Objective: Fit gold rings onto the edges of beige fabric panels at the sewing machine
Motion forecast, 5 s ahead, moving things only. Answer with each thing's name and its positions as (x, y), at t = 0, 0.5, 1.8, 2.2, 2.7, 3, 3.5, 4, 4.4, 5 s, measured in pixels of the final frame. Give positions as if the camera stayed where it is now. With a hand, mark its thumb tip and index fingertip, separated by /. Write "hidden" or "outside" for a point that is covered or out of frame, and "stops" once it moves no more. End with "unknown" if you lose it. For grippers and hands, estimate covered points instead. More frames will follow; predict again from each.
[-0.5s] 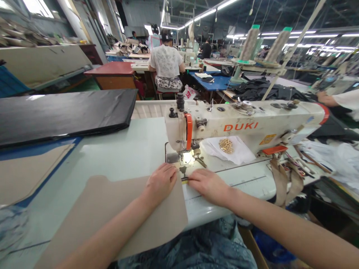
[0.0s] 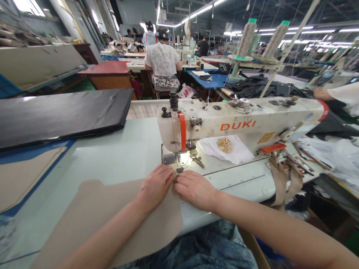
beige fabric panel: (115, 223) (120, 216) (109, 225) (126, 198) (129, 189) (128, 191) (126, 197) stops
left hand: (174, 173)/(174, 179) (175, 174)/(176, 178) (172, 176)/(177, 176) (177, 165)/(181, 165) (177, 162)/(180, 163) (177, 162)/(180, 163) (176, 163)/(180, 163) (175, 165)/(179, 165) (175, 165)/(179, 165) (176, 163)/(180, 161)
right hand: (176, 193)/(178, 191) (175, 192)/(176, 193) (175, 185)/(176, 184) (180, 174)/(180, 173) (181, 169)/(179, 168) (180, 169)/(179, 168) (180, 173)/(179, 173) stops

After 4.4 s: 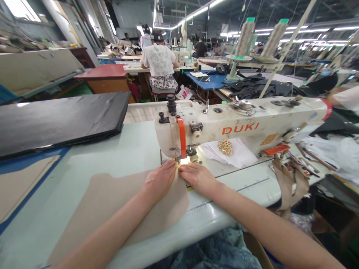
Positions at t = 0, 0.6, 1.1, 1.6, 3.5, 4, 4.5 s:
beige fabric panel: (122, 212) (123, 210) (126, 209) (101, 247) (73, 131) stops
beige fabric panel: (16, 187) (16, 187) (16, 187) (16, 187) outside hidden hidden
left hand: (176, 171)/(180, 171) (176, 169)/(180, 166) (176, 167)/(180, 166) (159, 196)/(165, 185) outside unknown
right hand: (180, 179)/(181, 179) (180, 178)/(180, 178) (180, 178)/(179, 177) (169, 207)/(167, 204) (174, 202)/(166, 201) stops

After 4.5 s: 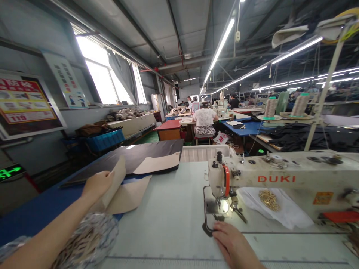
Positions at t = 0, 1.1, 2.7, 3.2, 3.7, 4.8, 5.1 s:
beige fabric panel: hidden (169, 248) hidden hidden (174, 228) stops
small beige fabric strip: hidden hidden hidden hidden (224, 224) (218, 212) (219, 213)
right hand: (219, 237)/(211, 237) (208, 255)/(201, 238) unknown

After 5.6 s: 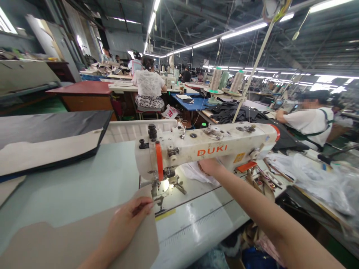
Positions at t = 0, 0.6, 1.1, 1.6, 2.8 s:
small beige fabric strip: (155, 201) (153, 202) (164, 215) (165, 219) (167, 224)
gold ring: hidden (198, 171) (176, 203) (171, 211) (173, 220)
left hand: (151, 205)/(152, 205) (152, 204)/(153, 208) (161, 222)/(165, 219) (166, 221)/(164, 221) (177, 223)/(172, 221)

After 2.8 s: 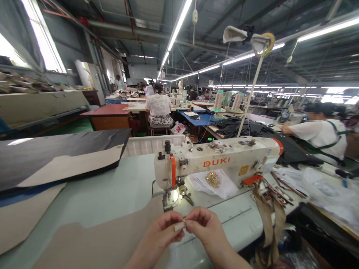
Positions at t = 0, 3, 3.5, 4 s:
small beige fabric strip: (179, 226) hidden hidden (174, 231)
gold ring: (185, 222) hidden hidden (176, 233)

